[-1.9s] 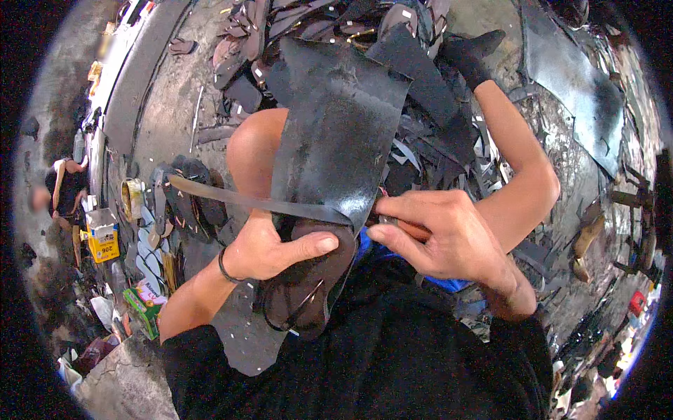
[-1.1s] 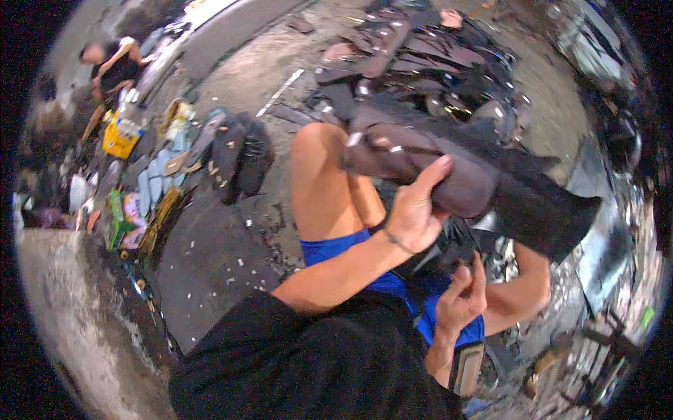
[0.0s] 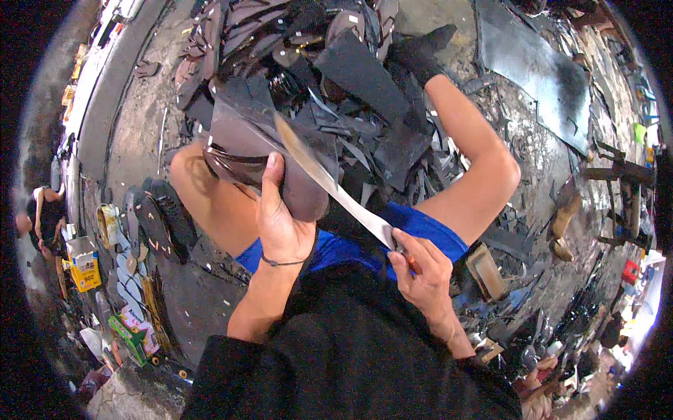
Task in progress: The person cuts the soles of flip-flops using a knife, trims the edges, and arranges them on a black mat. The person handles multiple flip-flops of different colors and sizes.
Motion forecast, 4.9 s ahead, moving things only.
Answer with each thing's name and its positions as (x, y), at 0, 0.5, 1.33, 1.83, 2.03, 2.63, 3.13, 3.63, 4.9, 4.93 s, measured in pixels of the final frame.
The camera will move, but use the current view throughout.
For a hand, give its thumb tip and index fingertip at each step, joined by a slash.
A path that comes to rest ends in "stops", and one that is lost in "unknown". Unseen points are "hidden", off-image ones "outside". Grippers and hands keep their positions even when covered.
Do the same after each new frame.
long knife with orange wooden handle: (347, 199) (293, 207) (243, 137) (261, 125) (280, 181) (269, 110) (301, 249) (367, 107) (263, 192) (259, 197)
brown flip-flop with black rubber sole: (265, 168) (263, 196) (255, 196) (272, 230) (235, 228) (255, 258) (255, 273) (235, 253) (261, 214) (256, 214)
left hand: (263, 161)/(283, 146) (267, 207)/(282, 189) (257, 219)/(278, 222) (241, 189)/(252, 169) (190, 170)/(205, 154) (217, 210)/(220, 184) (251, 255)/(242, 225) (189, 233)/(202, 199) (267, 253)/(279, 229) (261, 253)/(276, 230)
right hand: (389, 252)/(396, 230) (342, 247)/(345, 229) (284, 176)/(285, 159) (289, 184)/(298, 176) (349, 228)/(343, 203) (296, 181)/(293, 159) (375, 276)/(372, 249) (394, 188)/(373, 167) (304, 230)/(307, 211) (308, 236)/(309, 216)

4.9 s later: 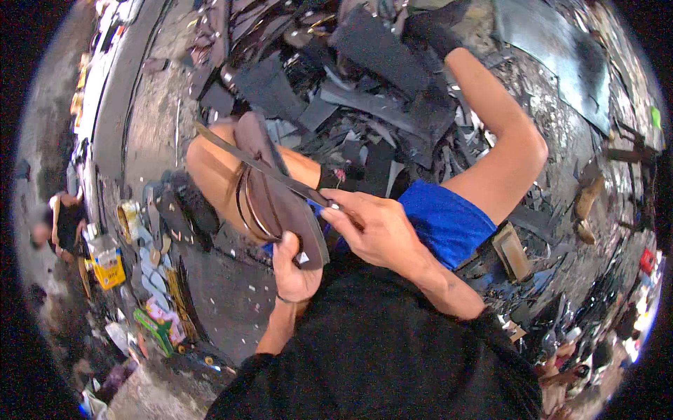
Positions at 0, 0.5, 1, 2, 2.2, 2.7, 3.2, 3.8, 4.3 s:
long knife with orange wooden handle: (279, 176) (277, 170) (303, 96) (316, 31) (374, 47) outside (383, 29) (330, 206) (283, 161)
brown flip-flop with black rubber sole: (278, 194) (273, 193) (313, 205) (225, 167) (144, 8) hidden hidden hidden hidden
brown flip-flop with black rubber sole: (381, 52) (381, 52) (381, 52) (381, 52) (381, 52) (331, 25) (301, 117) (267, 147) (271, 153)
left hand: (285, 234)/(299, 209) (270, 227)/(291, 209) (322, 245)/(320, 222) (121, 152)/(153, 122) (143, 126)/(174, 94) (326, 111)/(307, 83) (314, 144)/(318, 134) (254, 164)/(288, 164) (263, 166)/(295, 170)
right hand: (331, 213)/(332, 193) (323, 202)/(324, 180) (300, 139)/(310, 142) (335, 78)/(346, 69) (375, 81)/(393, 64) (369, 67)/(382, 62) (343, 70)/(342, 78) (395, 244)/(390, 220) (336, 193)/(333, 166)

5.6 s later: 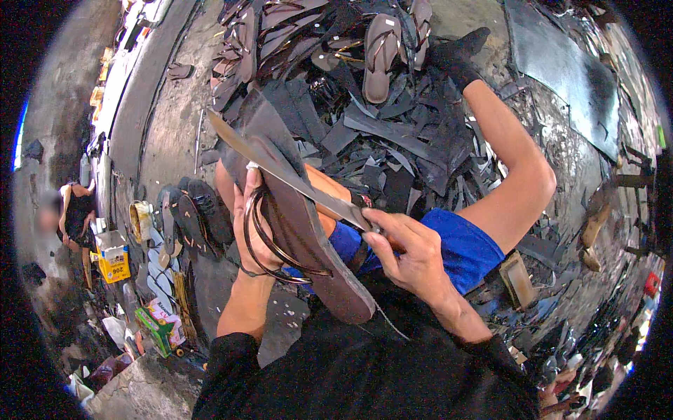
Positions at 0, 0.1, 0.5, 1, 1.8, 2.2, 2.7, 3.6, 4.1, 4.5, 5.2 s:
long knife with orange wooden handle: (310, 192) (300, 170) (368, 57) (359, 265) (323, 257) (352, 121) (359, 164) (348, 218) (304, 133) (353, 175) (335, 233)
brown flip-flop with black rubber sole: (300, 231) (300, 230) (229, 181) (280, 273) (339, 290) (291, 193) (313, 153) (314, 212) (315, 217) (332, 241) (293, 266)
left hand: (239, 177)/(257, 148) (244, 182)/(257, 151) (186, 137)/(223, 129) (266, 250)/(264, 204) (350, 308)/(353, 246) (328, 280)/(312, 244) (288, 161)/(314, 137) (299, 228)/(323, 218) (307, 241)/(327, 235) (300, 188)/(312, 172) (307, 243)/(318, 221)
right hand: (367, 235)/(370, 210) (356, 214)/(357, 191) (392, 110)/(382, 96) (410, 287)/(411, 264) (397, 280)/(397, 261) (360, 210)/(369, 197) (417, 245)/(425, 221) (393, 246)/(390, 230) (333, 168)/(336, 155) (350, 185)/(363, 153) (406, 262)/(407, 234)

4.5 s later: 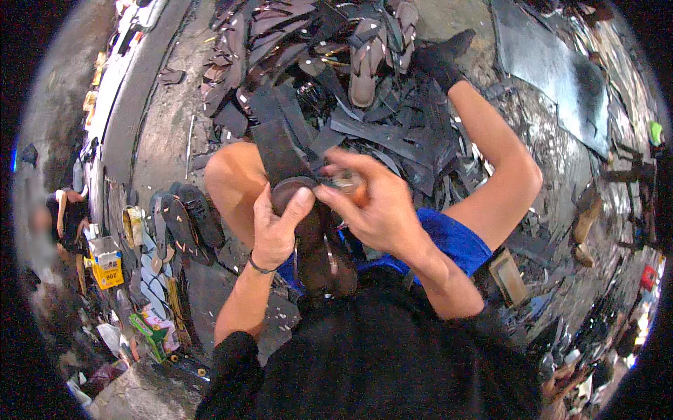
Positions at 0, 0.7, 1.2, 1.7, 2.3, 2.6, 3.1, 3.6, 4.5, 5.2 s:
long knife with orange wooden handle: (339, 176) (317, 231) (279, 239) (305, 180) (339, 163) (442, 132) (436, 135) (421, 138) (438, 150) (403, 53)
brown flip-flop with black rubber sole: (318, 239) (296, 274) (305, 292) (266, 188) (289, 205) (356, 205) (364, 211) (366, 222) (357, 219) (259, 20)
left hand: (287, 189)/(300, 174) (294, 242)/(305, 221) (346, 279)/(334, 228) (264, 191)/(294, 169) (312, 227)/(317, 214) (335, 254)/(322, 229) (349, 269)/(337, 238) (357, 273)/(347, 245) (343, 232)/(340, 228) (268, 126)/(229, 119)
right hand: (336, 186)/(349, 155) (392, 261)/(393, 233) (354, 249)/(351, 225) (357, 227)/(372, 202) (360, 220)/(359, 206) (403, 175)/(405, 149) (399, 181)/(404, 159) (390, 191)/(403, 170) (414, 189)/(418, 175) (387, 76)/(405, 67)

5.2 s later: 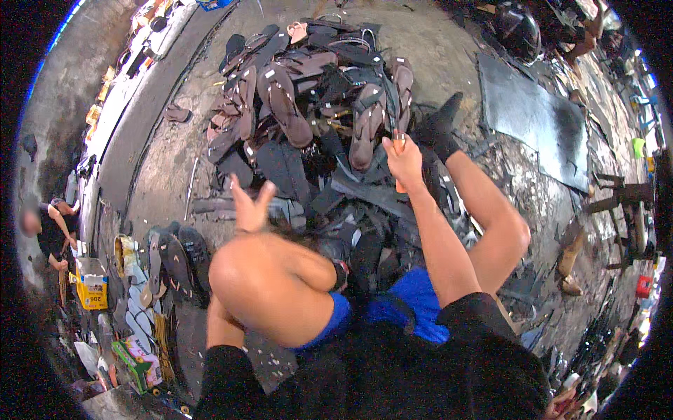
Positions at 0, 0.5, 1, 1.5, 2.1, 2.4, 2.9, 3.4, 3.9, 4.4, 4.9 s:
long knife with orange wooden handle: (395, 121) (331, 84) (327, 103) (378, 109) (321, 83) (322, 95) stops
large black rubber sheet: (536, 121) (536, 121) (536, 121) (536, 121) (536, 121) (536, 121) (536, 121) (536, 121) (521, 121) (527, 113) (414, 108)
long black rubber offcut strip: (226, 206) (226, 206) (226, 206) (226, 206) (220, 204) (239, 217) (379, 196) hidden hidden hidden hidden
left hand: (269, 185)/(232, 173) (286, 161)/(248, 156) (271, 138)/(248, 135) (224, 153)/(220, 151) (251, 227)/(248, 199) (266, 228)/(263, 217) (381, 200)/(369, 188) (413, 222)/(423, 196) (479, 132)/(461, 120) (469, 70)/(465, 68) (350, 133)/(336, 131)
right hand: (380, 143)/(396, 133) (336, 109)/(348, 90) (335, 114)/(337, 99) (375, 148)/(386, 145) (338, 117)/(336, 102) (341, 198)/(328, 179) (442, 261)/(452, 249) (516, 154)/(517, 157) (545, 167)/(539, 178) (545, 154)/(542, 153) (474, 142)/(478, 136)

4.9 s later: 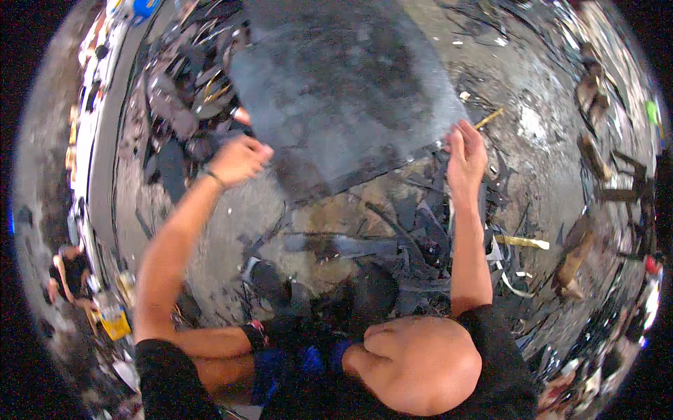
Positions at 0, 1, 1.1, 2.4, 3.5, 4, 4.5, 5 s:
long knife with orange wooden handle: (238, 112) hidden hidden hidden hidden hidden (235, 131) (196, 124)
large black rubber sheet: (342, 94) (322, 125) (315, 128) (327, 127) stops
black multi-strap sandal: hidden hidden hidden (314, 226) (328, 219) (328, 233) (327, 248) (327, 248)
left hand: (265, 148)/(253, 147) (160, 288)/(155, 277) (169, 296)/(164, 286) (271, 233)/(272, 224) (293, 233)/(277, 223) (304, 243)/(291, 227) (245, 158)/(243, 146) (233, 142)/(232, 139)
right hand: (440, 134)/(447, 122) (311, 211)/(313, 201) (310, 211)/(311, 199) (360, 198)/(370, 180) (408, 192)/(413, 181) (372, 213)/(370, 196) (435, 213)/(440, 199) (400, 209)/(404, 193)

